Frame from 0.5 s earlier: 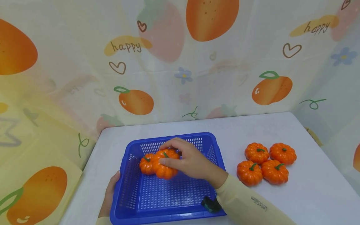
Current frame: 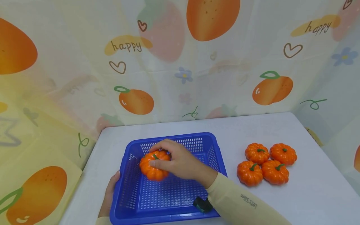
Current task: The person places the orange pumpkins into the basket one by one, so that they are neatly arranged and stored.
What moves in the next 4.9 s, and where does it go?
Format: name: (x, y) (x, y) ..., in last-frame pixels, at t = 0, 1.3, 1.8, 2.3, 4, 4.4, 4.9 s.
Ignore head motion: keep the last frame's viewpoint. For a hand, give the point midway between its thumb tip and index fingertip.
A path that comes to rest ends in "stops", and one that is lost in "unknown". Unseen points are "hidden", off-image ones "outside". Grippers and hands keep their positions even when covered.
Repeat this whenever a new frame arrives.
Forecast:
small orange pumpkin: (155, 166) (147, 178) (151, 187) (153, 189) (146, 196) stops
left hand: (125, 170) (126, 170) (221, 116) (221, 114) unknown
right hand: (147, 157) (137, 171) (140, 180) (142, 184) (141, 187) (141, 185) (141, 178)

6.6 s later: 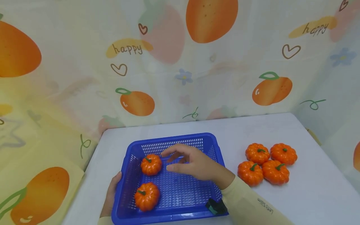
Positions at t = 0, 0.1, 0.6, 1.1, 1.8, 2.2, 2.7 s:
right hand: (161, 161) (168, 158) (186, 148) (200, 145) (221, 142) (232, 142) (241, 148)

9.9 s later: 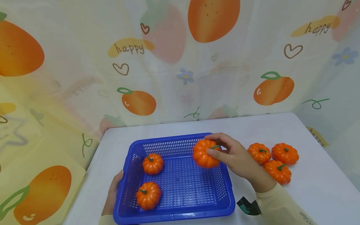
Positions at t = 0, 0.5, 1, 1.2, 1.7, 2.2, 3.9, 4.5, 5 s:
small orange pumpkin: (206, 154) (199, 153) (191, 150) (189, 150) (182, 150) (174, 150) (174, 162) stops
right hand: (203, 145) (195, 143) (187, 142) (184, 141) (176, 142) (169, 142) (166, 154) (169, 157) (169, 156)

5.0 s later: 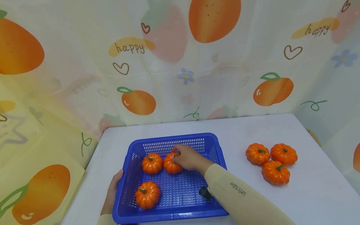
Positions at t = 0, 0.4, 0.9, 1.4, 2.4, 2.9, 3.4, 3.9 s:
right hand: (168, 155) (168, 154) (168, 149) (169, 145) (180, 138) (187, 135) (193, 135) (202, 133)

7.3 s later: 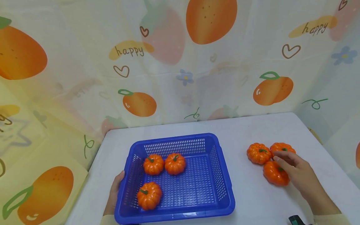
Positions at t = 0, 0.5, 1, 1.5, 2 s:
right hand: (270, 153) (269, 162) stops

